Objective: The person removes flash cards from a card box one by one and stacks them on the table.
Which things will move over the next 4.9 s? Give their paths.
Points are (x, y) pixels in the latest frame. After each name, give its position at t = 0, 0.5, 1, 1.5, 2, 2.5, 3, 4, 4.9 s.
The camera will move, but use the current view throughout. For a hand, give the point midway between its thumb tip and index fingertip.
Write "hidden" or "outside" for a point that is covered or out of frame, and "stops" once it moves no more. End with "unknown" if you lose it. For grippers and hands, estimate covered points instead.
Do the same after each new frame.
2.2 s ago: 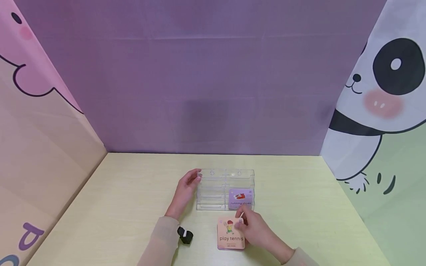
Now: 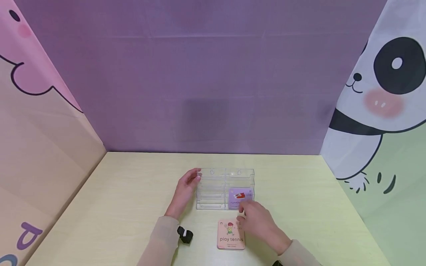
right hand: (232, 214) (237, 204) (237, 195) (241, 190) (241, 191) (241, 191) (243, 190) (244, 184) (243, 184)

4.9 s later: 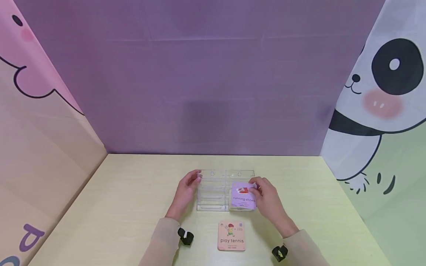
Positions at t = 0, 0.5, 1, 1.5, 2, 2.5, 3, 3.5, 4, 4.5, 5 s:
purple "running shoes" flash card: (244, 196) (241, 196) (239, 198) (238, 199) (238, 205) (236, 210) (234, 216) (232, 223) (232, 227) (232, 231) (231, 233)
right hand: (243, 185) (241, 184) (239, 186) (238, 189) (237, 193) (235, 199) (232, 204) (230, 211) (230, 215) (229, 218) (229, 220)

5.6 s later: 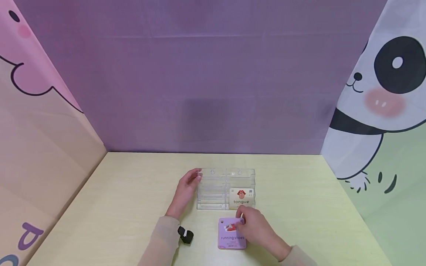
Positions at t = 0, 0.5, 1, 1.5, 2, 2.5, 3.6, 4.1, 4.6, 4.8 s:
right hand: (231, 221) (231, 222) (231, 222) (233, 217) (234, 211) (237, 204) (242, 192) stops

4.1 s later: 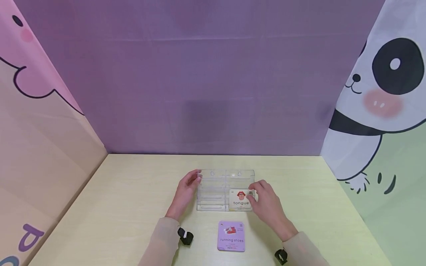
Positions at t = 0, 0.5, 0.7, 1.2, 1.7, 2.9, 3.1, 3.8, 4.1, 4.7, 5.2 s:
white "tongue" flash card: (241, 199) (241, 199) (241, 199) (241, 200) (242, 199) (245, 192) (245, 191) (245, 191) (244, 191) (242, 193) (241, 197)
right hand: (242, 191) (241, 192) (241, 192) (241, 193) (243, 192) (245, 184) (245, 183) (245, 182) (245, 182) (243, 184) (242, 187)

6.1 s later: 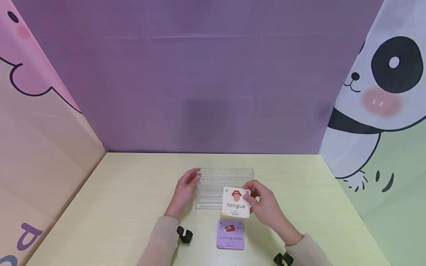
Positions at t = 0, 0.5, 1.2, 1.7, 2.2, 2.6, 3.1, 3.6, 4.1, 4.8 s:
white "tongue" flash card: (236, 202) (235, 208) (232, 217) (231, 222) (231, 225) (232, 226) (232, 229) (231, 232) stops
right hand: (237, 192) (235, 197) (233, 205) (231, 210) (230, 213) (230, 214) (230, 217) (229, 219) stops

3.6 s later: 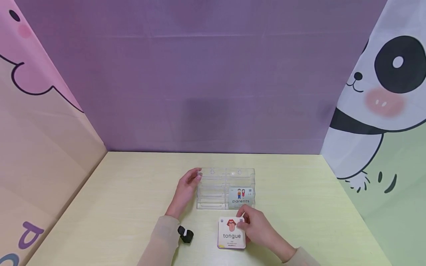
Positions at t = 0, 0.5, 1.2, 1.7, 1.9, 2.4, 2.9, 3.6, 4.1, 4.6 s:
right hand: (230, 219) (231, 220) (230, 221) (231, 221) (230, 221) (234, 214) (237, 207) (240, 196) (241, 190) (240, 189)

